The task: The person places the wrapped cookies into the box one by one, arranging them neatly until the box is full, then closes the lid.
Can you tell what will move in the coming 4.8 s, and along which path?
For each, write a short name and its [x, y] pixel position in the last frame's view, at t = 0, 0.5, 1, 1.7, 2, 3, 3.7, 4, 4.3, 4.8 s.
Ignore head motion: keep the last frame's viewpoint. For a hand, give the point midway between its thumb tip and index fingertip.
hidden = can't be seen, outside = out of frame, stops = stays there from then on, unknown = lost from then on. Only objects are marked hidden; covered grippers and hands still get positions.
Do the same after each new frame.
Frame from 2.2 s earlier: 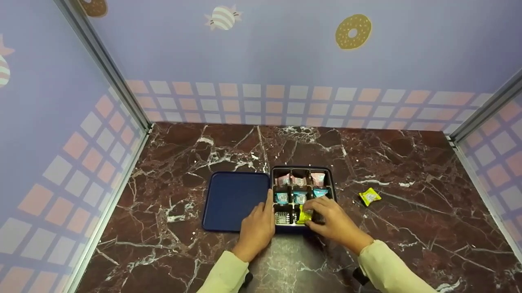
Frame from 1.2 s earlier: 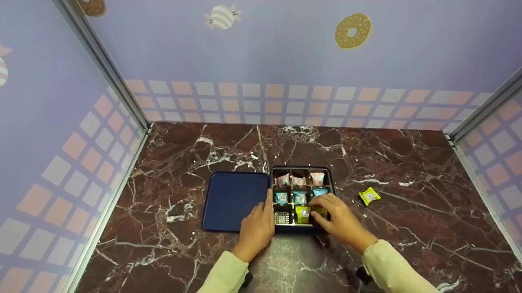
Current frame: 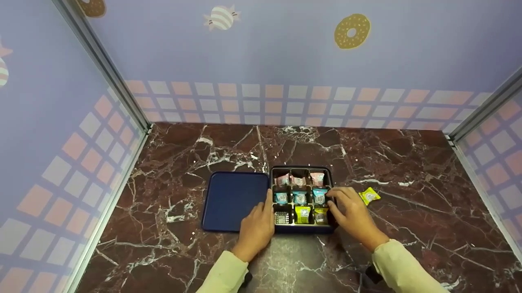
yellow wrapped cookie: [369, 195] [369, 195] [369, 195] [366, 196] [365, 196] [361, 199] [360, 198] [358, 196] [354, 195] [349, 193]
right hand: [324, 195] [335, 192] [343, 190] [352, 190] [358, 191] [358, 194] [357, 194] [355, 193] [352, 192] [348, 194]

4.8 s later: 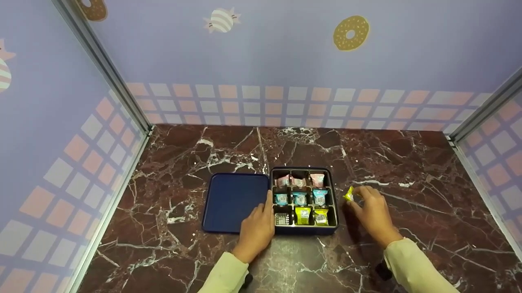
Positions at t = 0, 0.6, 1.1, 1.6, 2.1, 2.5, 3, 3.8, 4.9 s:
yellow wrapped cookie: [349, 194] [344, 190] [334, 190] [320, 195] [307, 196] [296, 201] [285, 209] [282, 215] [282, 219]
right hand: [348, 195] [343, 192] [332, 192] [318, 196] [305, 198] [295, 202] [284, 208] [280, 214] [286, 210]

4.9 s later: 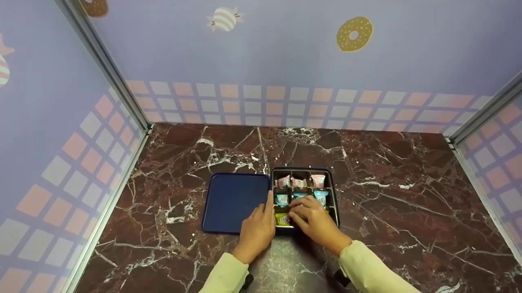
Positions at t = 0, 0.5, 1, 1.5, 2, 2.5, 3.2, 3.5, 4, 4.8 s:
dark blue square box lid: [237, 203] [237, 203] [237, 203] [237, 203] [237, 203] [237, 203] [232, 199] [231, 194] [246, 196] [282, 205]
left hand: [270, 197] [269, 197] [244, 193] [212, 189] [206, 193] [202, 195] [197, 191] [192, 188] [206, 185] [245, 186]
right hand: [287, 211] [289, 206] [291, 206] [291, 207] [292, 207] [293, 207] [294, 208] [293, 205] [293, 197] [303, 201]

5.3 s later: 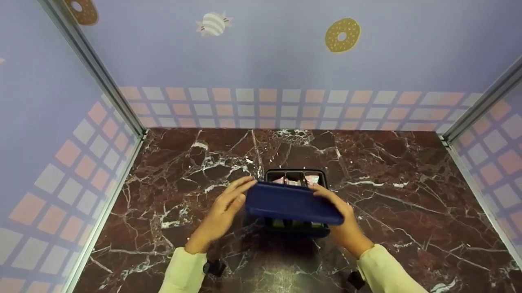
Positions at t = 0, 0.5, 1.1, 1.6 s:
dark blue square box lid: [294, 203] [295, 189] [296, 196] [297, 200]
left hand: [248, 186] [260, 186] [266, 189] [270, 193]
right hand: [311, 197] [325, 186] [318, 189] [316, 194]

